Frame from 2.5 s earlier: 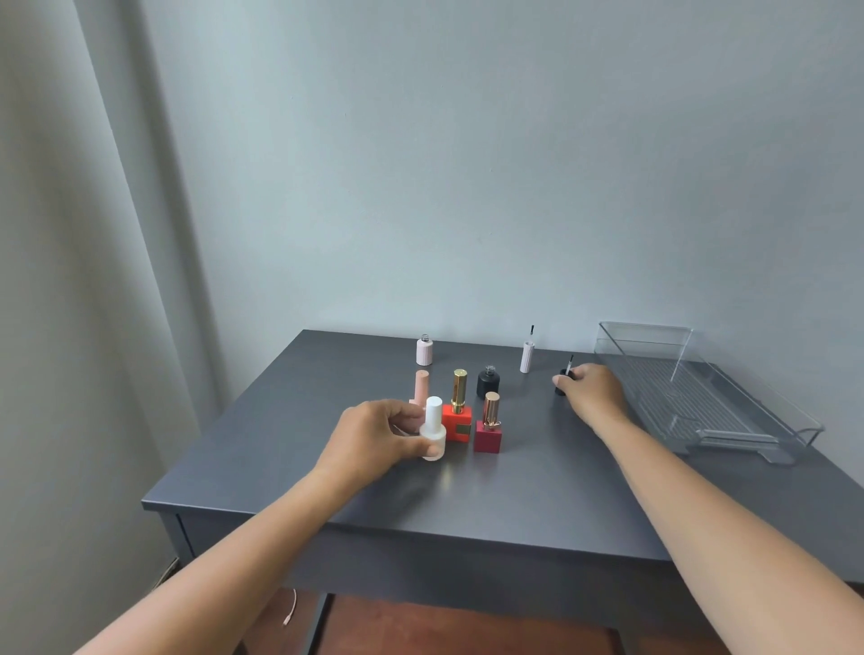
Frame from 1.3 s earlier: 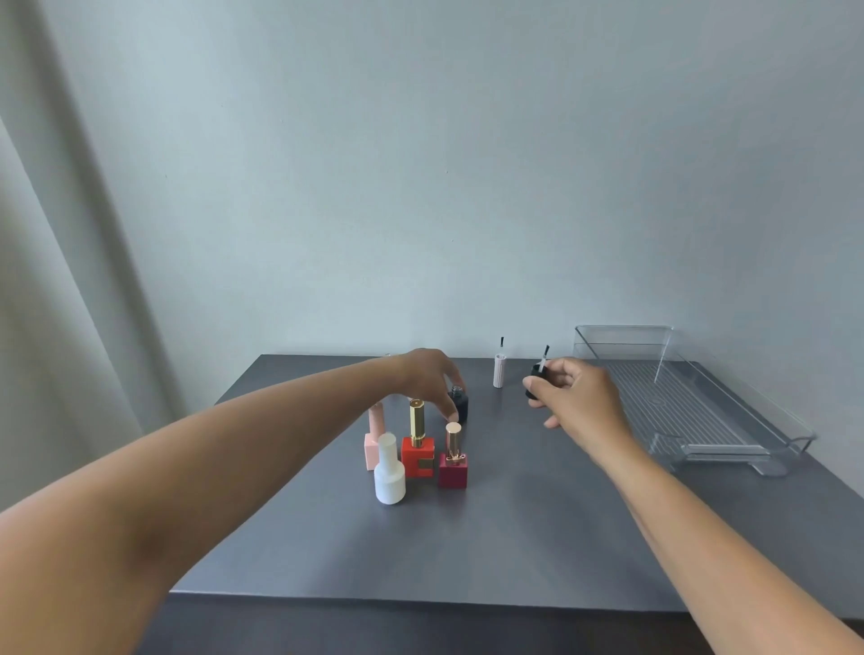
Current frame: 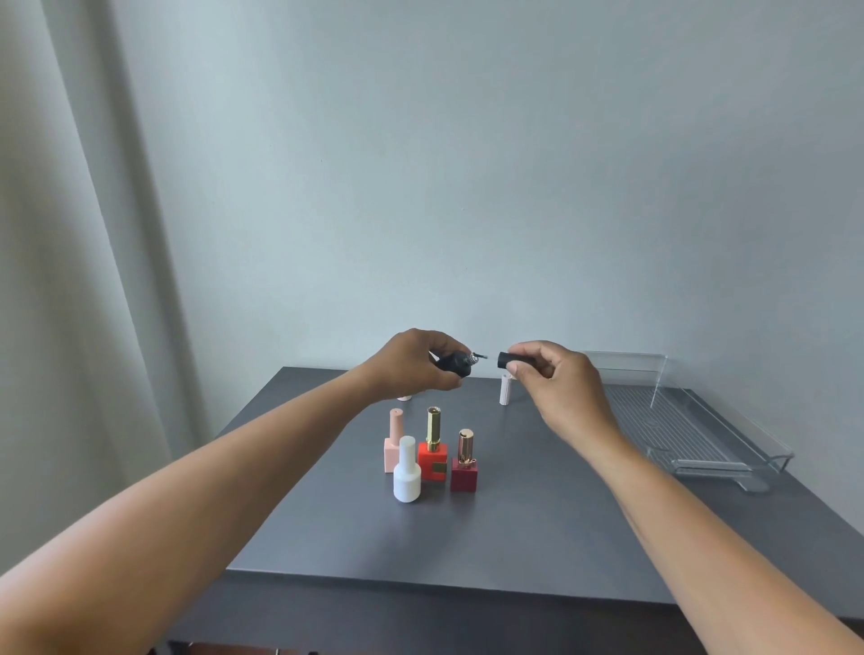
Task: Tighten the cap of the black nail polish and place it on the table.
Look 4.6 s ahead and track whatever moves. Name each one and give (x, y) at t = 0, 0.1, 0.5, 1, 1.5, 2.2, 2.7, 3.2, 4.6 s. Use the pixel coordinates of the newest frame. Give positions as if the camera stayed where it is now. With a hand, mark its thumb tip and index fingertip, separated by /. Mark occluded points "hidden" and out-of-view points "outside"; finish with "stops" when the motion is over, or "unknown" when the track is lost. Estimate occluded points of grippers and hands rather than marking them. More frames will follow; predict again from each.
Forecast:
black nail polish bottle: (455, 363) (454, 365) (456, 370) (466, 371) (468, 375) (465, 374) (459, 373) (471, 374) (469, 379)
black brush cap: (517, 361) (514, 363) (507, 362) (501, 364) (506, 370) (500, 370) (494, 368) (506, 370) (504, 377)
left hand: (455, 381)/(468, 360) (454, 381)/(467, 360) (458, 388)/(464, 356) (469, 389)/(473, 365) (472, 394)/(476, 369) (469, 393)/(473, 368) (461, 390)/(465, 368) (473, 391)/(479, 368) (471, 396)/(477, 365)
right hand: (511, 364)/(505, 355) (510, 367)/(503, 356) (512, 365)/(502, 344) (509, 357)/(507, 357) (512, 331)/(517, 395) (510, 345)/(518, 387) (502, 373)/(508, 351) (516, 347)/(520, 393) (499, 382)/(495, 365)

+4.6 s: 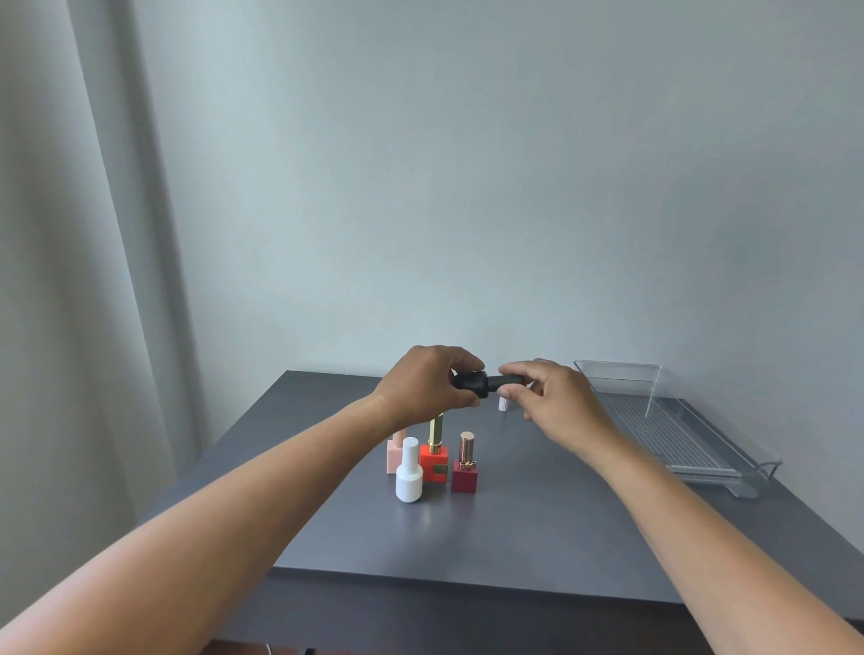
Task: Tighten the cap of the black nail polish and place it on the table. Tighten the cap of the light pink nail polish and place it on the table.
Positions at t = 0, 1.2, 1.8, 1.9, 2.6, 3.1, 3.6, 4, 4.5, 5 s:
black nail polish bottle: (471, 384) (436, 357) (410, 417) (411, 422) (418, 430) stops
black brush cap: (505, 382) (454, 338) (407, 394) (410, 400) (420, 411) stops
light pink nail polish bottle: hidden (404, 388) (404, 388) (404, 388) (404, 388) (404, 388) (403, 386) (396, 366) (404, 351) (414, 352)
light pink brush cap: (504, 402) (504, 402) (504, 402) (504, 402) (500, 394) (499, 392) (494, 384) (489, 374) (462, 345) (477, 353)
left hand: (473, 399)/(479, 370) (442, 372)/(448, 348) (402, 430)/(412, 418) (407, 437)/(413, 422) (411, 444)/(420, 420) (396, 393)/(387, 377) (412, 394)/(401, 388) (405, 381)/(393, 373) (416, 369)/(411, 351) (424, 368)/(421, 347)
right hand: (501, 387)/(496, 371) (499, 358)/(497, 349) (511, 398)/(518, 392) (504, 402)/(518, 392) (501, 392)/(498, 402) (498, 387)/(502, 399) (492, 377)/(495, 387) (487, 363)/(487, 365) (468, 355)/(459, 342) (485, 360)/(472, 349)

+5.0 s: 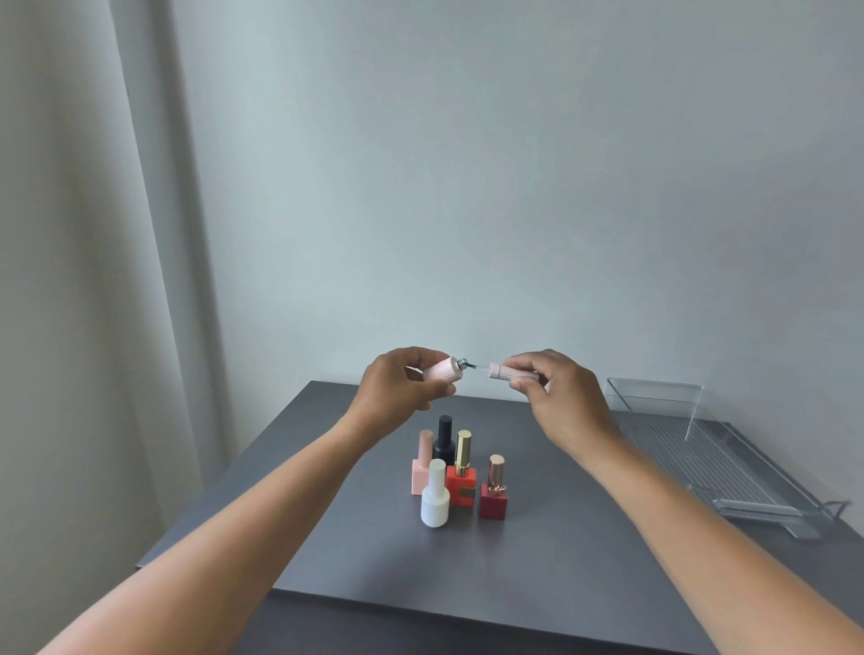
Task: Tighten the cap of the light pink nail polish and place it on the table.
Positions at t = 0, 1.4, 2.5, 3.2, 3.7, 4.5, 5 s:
light pink nail polish bottle: (444, 371) (471, 391) (469, 392) (472, 397) (482, 403) (488, 413) (460, 422)
light pink brush cap: (510, 373) (513, 383) (509, 386) (517, 391) (516, 387) (515, 392) (478, 384)
left hand: (453, 386)/(449, 364) (478, 408)/(469, 383) (476, 408)/(468, 382) (479, 413)/(474, 386) (486, 414)/(489, 391) (499, 426)/(487, 411) (475, 424)/(468, 404)
right hand: (517, 379)/(504, 368) (520, 377)/(526, 362) (526, 369)/(526, 389) (522, 393)/(514, 391) (527, 382)/(513, 371) (526, 371)/(516, 374) (492, 376)/(490, 367)

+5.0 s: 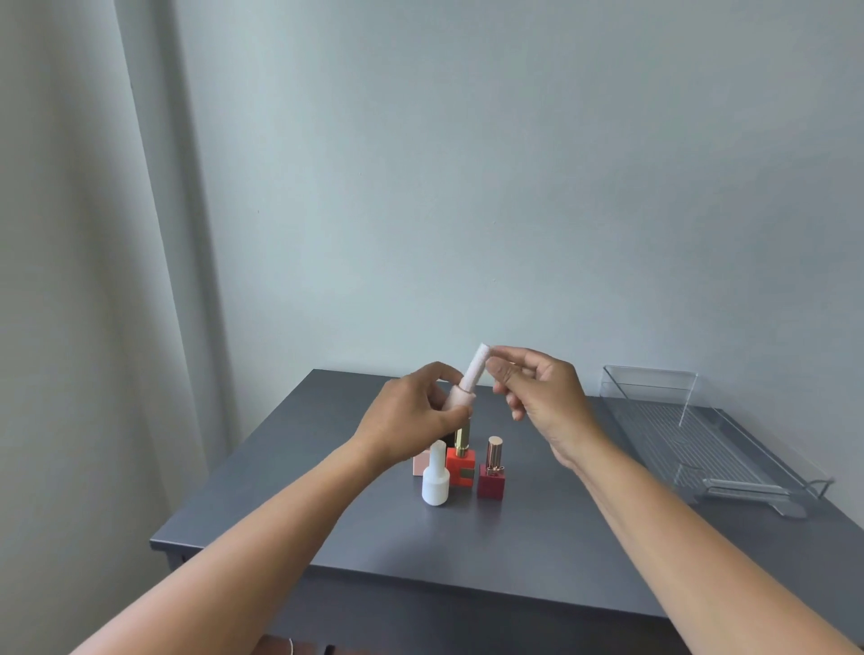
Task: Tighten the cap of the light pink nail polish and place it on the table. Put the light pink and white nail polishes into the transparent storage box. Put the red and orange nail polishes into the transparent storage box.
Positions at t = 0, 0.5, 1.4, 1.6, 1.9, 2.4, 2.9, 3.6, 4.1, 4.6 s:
light pink nail polish bottle: (458, 401) (398, 470) (398, 486) (424, 468) (517, 425) (654, 382) (625, 381) (615, 387) stops
light pink brush cap: (475, 367) (393, 429) (399, 440) (426, 417) (519, 376) (652, 345) (629, 358) (618, 361) stops
white nail polish bottle: (436, 478) (436, 478) (435, 472) (462, 456) (564, 423) (709, 388) (663, 377) (641, 382) stops
left hand: (473, 406)/(466, 388) (400, 472)/(395, 460) (402, 448)/(398, 445) (428, 425)/(425, 423) (522, 383)/(516, 376) (654, 353)/(646, 347) (630, 362)/(628, 357) (619, 365)/(617, 356) (622, 331)/(618, 327) (468, 386)/(472, 384)
right hand: (489, 360)/(487, 352) (441, 434)/(446, 423) (429, 443)/(438, 451) (462, 424)/(467, 431) (566, 391)/(570, 397) (706, 364)/(709, 371) (661, 359)/(664, 363) (636, 371)/(639, 369) (665, 342)/(654, 344) (559, 396)/(556, 404)

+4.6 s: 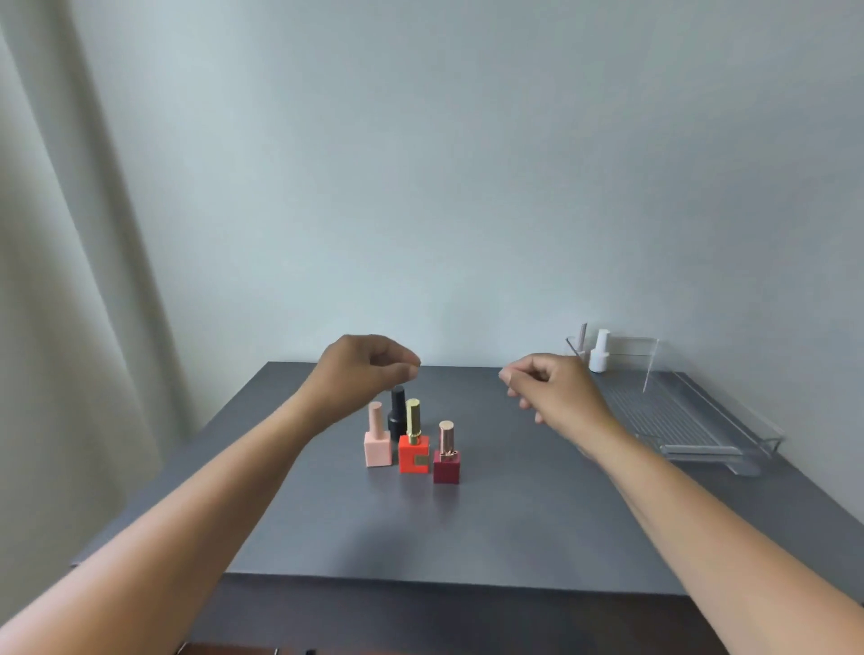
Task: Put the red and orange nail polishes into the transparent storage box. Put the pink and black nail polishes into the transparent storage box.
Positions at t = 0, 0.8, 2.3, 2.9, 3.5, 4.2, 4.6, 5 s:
orange nail polish with gold cap: (413, 444) (411, 445) (625, 351) stops
dark red nail polish bottle: (447, 458) (443, 462) (668, 356) (646, 352) stops
left hand: (411, 370)/(414, 368) (412, 415)/(411, 405) (637, 327)/(631, 323) (634, 328)/(626, 323) (633, 328)/(625, 323) (596, 299)/(602, 300) (457, 349)/(464, 346) (382, 415)/(372, 390)
right hand: (508, 374)/(505, 382) (431, 432)/(435, 438) (671, 330)/(668, 336) (645, 330)/(646, 335) (643, 336)/(641, 338) (644, 300)/(635, 298) (521, 351)/(514, 351) (403, 398)/(406, 386)

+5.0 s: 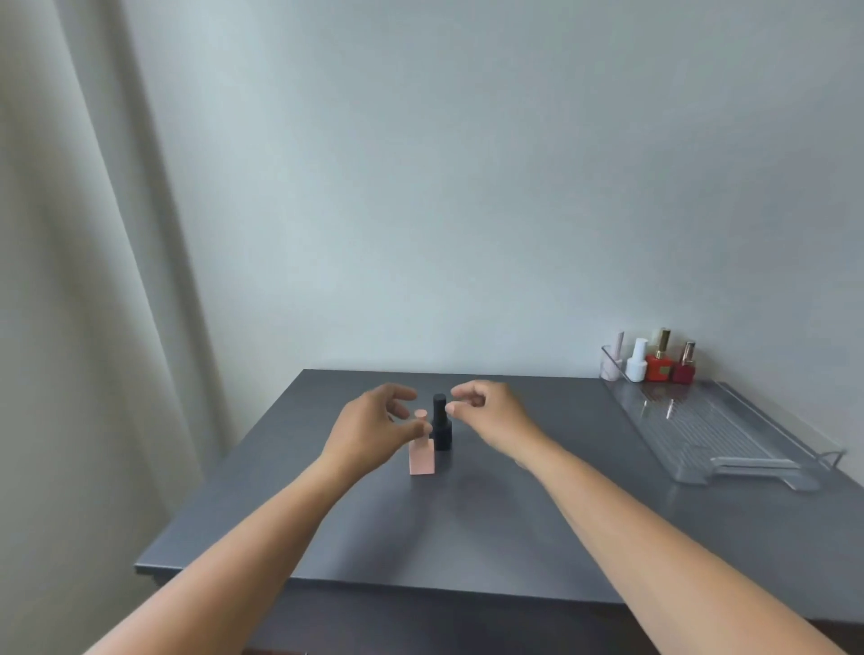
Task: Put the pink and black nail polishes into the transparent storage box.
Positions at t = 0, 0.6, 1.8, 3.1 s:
black nail polish bottle: (443, 436) (447, 437) (714, 374) (692, 384)
black brush cap: (440, 408) (449, 407) (728, 346) (700, 358)
square pink nail polish bottle: (421, 450) (421, 447) (678, 365) (678, 372)
left hand: (430, 423)/(418, 398) (425, 414)/(417, 423) (679, 342)/(672, 348) (684, 356)/(679, 361)
right hand: (448, 406)/(449, 395) (441, 408)/(443, 409) (718, 346)/(719, 346) (698, 361)/(701, 366)

